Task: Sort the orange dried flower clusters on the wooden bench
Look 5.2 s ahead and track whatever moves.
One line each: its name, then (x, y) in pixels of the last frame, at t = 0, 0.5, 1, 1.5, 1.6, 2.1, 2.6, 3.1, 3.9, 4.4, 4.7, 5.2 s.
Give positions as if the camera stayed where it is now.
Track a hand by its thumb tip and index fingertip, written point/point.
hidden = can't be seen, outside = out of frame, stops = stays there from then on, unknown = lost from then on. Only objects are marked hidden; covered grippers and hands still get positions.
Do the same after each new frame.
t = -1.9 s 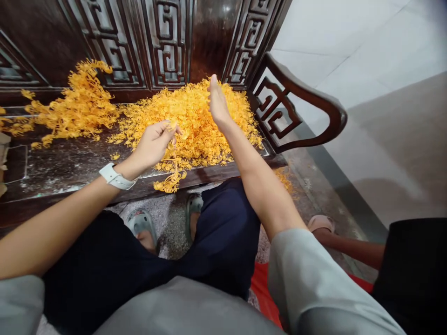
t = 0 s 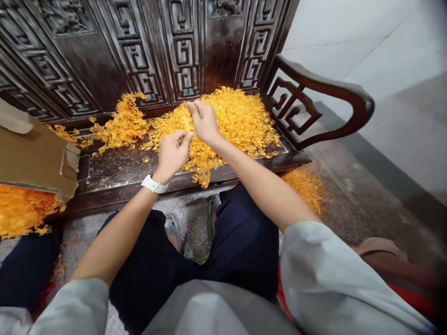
orange flower sprig: (190, 135) (176, 121) (171, 125) (157, 113) (153, 112) (150, 121) (136, 129) (145, 113) (170, 108) (157, 109) (131, 110) (129, 105)
left hand: (192, 133)/(186, 146) (176, 119)/(173, 135) (165, 114)/(169, 118) (166, 112)/(159, 113) (166, 113)/(160, 113) (150, 108)/(145, 109) (122, 104)/(123, 106) (152, 107)/(152, 116) (167, 115)/(159, 131) (161, 115)/(149, 131) (132, 107)/(133, 126) (132, 107)/(134, 125)

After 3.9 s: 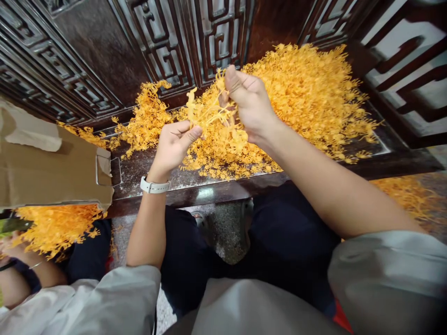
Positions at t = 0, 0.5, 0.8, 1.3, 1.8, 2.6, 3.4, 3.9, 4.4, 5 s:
orange flower sprig: (208, 114) (190, 120) (152, 117) (149, 115) (189, 120) (203, 132) (201, 131) (213, 132) (237, 121) (206, 116)
left hand: (204, 127)/(191, 146) (196, 128)/(179, 147) (152, 114)/(156, 137) (154, 120)/(158, 139) (194, 134)/(181, 148) (209, 131)/(185, 156) (210, 144)/(203, 148) (216, 143)/(190, 157) (230, 142)/(213, 156) (200, 123)/(203, 136)
right hand: (228, 60)/(224, 100) (209, 68)/(213, 105) unknown

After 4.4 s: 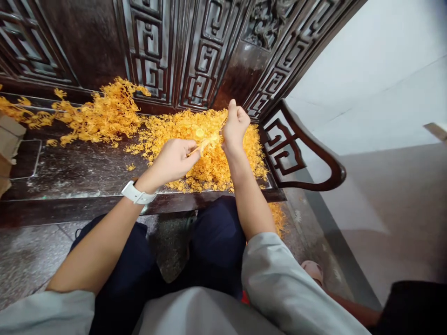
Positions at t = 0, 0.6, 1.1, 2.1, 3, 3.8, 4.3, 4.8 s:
orange flower sprig: (207, 142) (189, 130) (199, 147) (165, 176) (180, 128) (185, 139) (167, 137) (182, 140)
left hand: (201, 155)/(187, 163) (184, 134)/(181, 145) (199, 154)/(184, 165) (184, 158)/(169, 173) (179, 130)/(173, 143) (190, 143)/(189, 155) (179, 139)/(177, 153) (187, 146)/(182, 158)
right hand: (238, 94)/(227, 114) (226, 120)/(225, 120) (212, 109)/(210, 131) (254, 107)/(239, 121) (221, 114)/(211, 119) (208, 111)/(208, 125) (224, 115)/(223, 118) (197, 118)/(197, 127)

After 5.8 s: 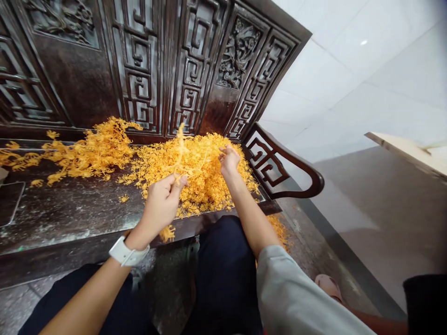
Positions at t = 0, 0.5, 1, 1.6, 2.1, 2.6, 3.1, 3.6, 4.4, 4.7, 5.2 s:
orange flower sprig: (180, 166) (168, 162) (179, 160) (107, 143) (132, 147) (99, 158) (115, 141) (136, 143) (113, 152) (107, 151) (102, 162)
left hand: (186, 176)/(182, 190) (178, 166)/(176, 178) (183, 174)/(176, 185) (104, 134)/(123, 148) (129, 140)/(138, 148) (100, 158)/(98, 159) (112, 147)/(114, 149) (126, 150)/(132, 151) (99, 149)/(104, 150) (97, 145)/(102, 148) (73, 145)/(75, 145)
right hand: (219, 142)/(221, 147) (209, 143)/(212, 153) (195, 150)/(193, 150) (226, 141)/(233, 138) (163, 166)/(171, 177) (139, 265)/(168, 266) (181, 161)/(188, 172) (147, 178)/(160, 190) (160, 179)/(161, 167) (154, 170)/(158, 181) (125, 199)/(144, 211)

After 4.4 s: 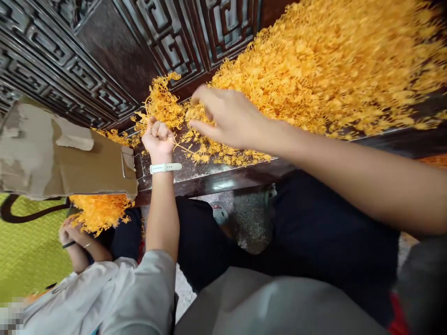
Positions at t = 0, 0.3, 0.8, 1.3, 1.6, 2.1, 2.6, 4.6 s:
orange flower sprig: (157, 119) (153, 120) (148, 132) (134, 140) (137, 124) (146, 129) (122, 127) hidden
left hand: (149, 121)/(149, 121) (146, 119)/(147, 119) (135, 125)/(133, 125) (120, 136)/(121, 138) (128, 120)/(132, 123) (138, 120)/(138, 121) (128, 127)/(130, 128) (165, 130)/(162, 124)
right hand: (191, 131)/(191, 116) (187, 124)/(200, 134) (169, 159)/(188, 167) (186, 197)/(196, 201) (192, 127)/(199, 129) (175, 169)/(189, 177) (200, 298)/(219, 283) (323, 198)/(324, 191)

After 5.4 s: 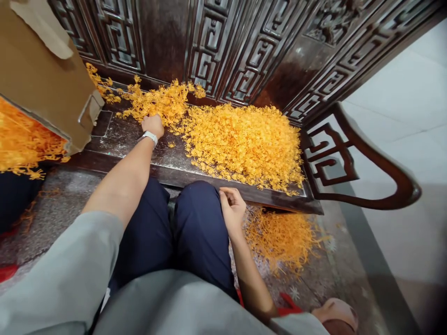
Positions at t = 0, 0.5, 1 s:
tangled bunch of orange flower sprigs: (161, 102) (161, 108) (166, 82)
left hand: (161, 125)/(159, 123) (160, 123)/(158, 118) (144, 76)/(152, 77)
right hand: (222, 192)/(219, 191) (227, 196)/(224, 196) (230, 199)/(227, 197)

